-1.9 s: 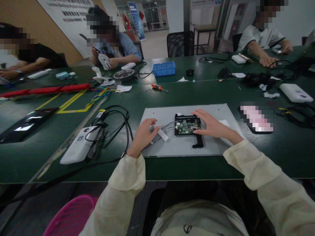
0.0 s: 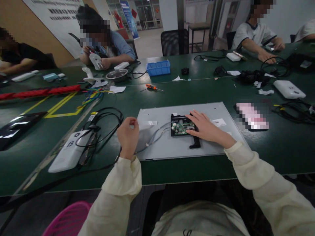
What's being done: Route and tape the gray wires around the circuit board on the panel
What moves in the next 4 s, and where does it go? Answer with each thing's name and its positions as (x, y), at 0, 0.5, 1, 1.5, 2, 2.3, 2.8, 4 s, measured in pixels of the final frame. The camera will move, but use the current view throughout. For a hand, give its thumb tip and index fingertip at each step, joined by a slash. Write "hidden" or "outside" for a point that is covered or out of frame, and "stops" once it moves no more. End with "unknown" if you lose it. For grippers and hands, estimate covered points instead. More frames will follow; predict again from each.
small white tape piece: (175, 115) (175, 115) (175, 114) (175, 113) hidden hidden hidden (171, 109)
left hand: (137, 122)/(138, 121) (154, 118)/(156, 116) (176, 113)/(176, 111) (175, 114)/(177, 111) (172, 109)/(174, 107) (173, 106)/(174, 107) (181, 115)/(180, 109) (186, 132)/(183, 116)

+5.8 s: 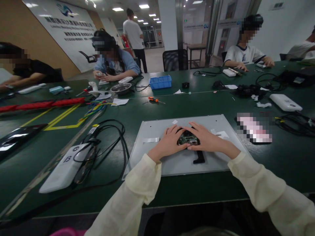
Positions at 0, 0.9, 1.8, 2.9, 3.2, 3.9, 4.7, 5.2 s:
small white tape piece: (175, 122) (174, 119) (176, 126) (180, 126) hidden hidden (178, 127) (178, 127)
left hand: (189, 145)/(187, 130) (174, 122)/(176, 120) (178, 124)/(179, 124) (178, 125)/(178, 127) (178, 124)/(177, 125) (189, 133)/(190, 129) (195, 142)/(196, 137) (195, 142)/(196, 138)
right hand: (189, 149)/(184, 128) (189, 149)/(185, 127) (189, 150)/(185, 127) (189, 149)/(185, 125) (188, 147)/(185, 123) (210, 135)/(206, 129) (214, 134)/(211, 130) (213, 133)/(211, 130)

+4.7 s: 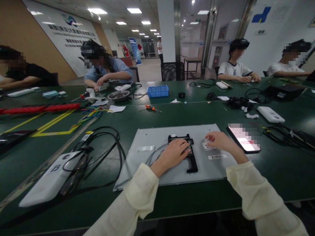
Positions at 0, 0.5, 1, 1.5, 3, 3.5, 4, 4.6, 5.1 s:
long white tape strip: (146, 148) (146, 148) (146, 148) (146, 148) (146, 148) (146, 148) (149, 150) (154, 161) (156, 162)
small white tape piece: (207, 140) (208, 140) (204, 145) (196, 148) hidden hidden hidden (198, 153) (198, 153)
left hand: (190, 151)/(191, 147) (190, 151)/(191, 147) (191, 151)/(191, 147) (187, 149)/(191, 145) (179, 144)/(183, 140) (145, 148)/(140, 145) (145, 145)/(145, 142) (153, 155)/(153, 150) (156, 159)/(156, 158)
right hand: (208, 144)/(206, 140) (207, 143)/(205, 140) (204, 142)/(203, 143) (198, 146)/(196, 146) (194, 143)/(190, 135) (192, 147)/(187, 139) (192, 147)/(186, 138) (164, 187)/(158, 171) (162, 189)/(158, 170)

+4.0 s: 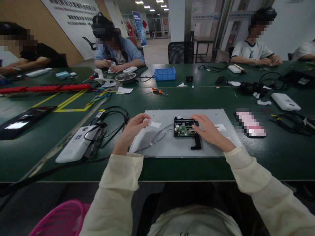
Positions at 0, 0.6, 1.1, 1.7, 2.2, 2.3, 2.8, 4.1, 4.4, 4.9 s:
long white tape strip: (154, 125) (159, 136) (161, 136) (162, 138) (163, 138) (161, 137) (161, 137) hidden (152, 126) (152, 126)
left hand: (151, 121)/(151, 120) (158, 132)/(158, 128) (160, 136)/(161, 135) (161, 134)/(159, 134) (160, 132)/(158, 134) (160, 130)/(159, 132) (157, 129)/(158, 125) (178, 114)/(177, 111) (179, 117)/(179, 114) (177, 112)/(179, 112)
right hand: (195, 126)/(189, 118) (167, 158)/(162, 145) (166, 159)/(162, 144) (167, 164)/(165, 148) (170, 161)/(166, 149) (176, 149)/(171, 141) (202, 133)/(200, 128) (187, 135)/(186, 116) stops

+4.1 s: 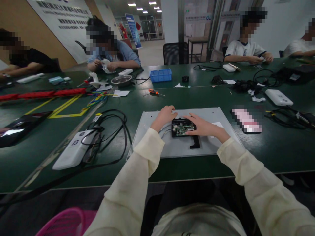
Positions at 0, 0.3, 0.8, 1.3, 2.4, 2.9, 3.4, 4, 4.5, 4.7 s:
small white tape piece: hidden hidden hidden (207, 126) (208, 124) (205, 126) (205, 124) (198, 130) stops
left hand: (175, 114)/(175, 112) (177, 118)/(177, 115) (174, 113)/(176, 112) (176, 112)/(176, 110) (182, 127)/(184, 120) stops
right hand: (186, 135)/(183, 116) (186, 135)/(183, 119) (185, 135)/(183, 118) (199, 117)/(196, 112) (211, 125)/(209, 124) (206, 124)/(204, 124) (209, 124)/(206, 123) (198, 130)/(197, 129) (196, 130)/(196, 131) (195, 126)/(195, 127)

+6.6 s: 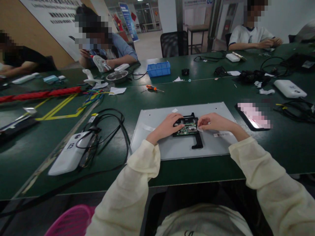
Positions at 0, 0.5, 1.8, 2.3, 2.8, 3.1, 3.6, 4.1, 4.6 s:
small white tape piece: (175, 110) (175, 110) (172, 107) (173, 109) (178, 107) (179, 114) stops
left hand: (184, 125)/(186, 119) (184, 126)/(185, 119) (176, 111)/(179, 107) (172, 109)/(175, 109) (175, 107)/(177, 107) (176, 113)/(179, 113) (178, 112)/(180, 111) (179, 116)/(180, 116) (179, 116)/(180, 115)
right hand: (200, 129)/(199, 128) (197, 121)/(195, 116) (190, 120)/(186, 115) stops

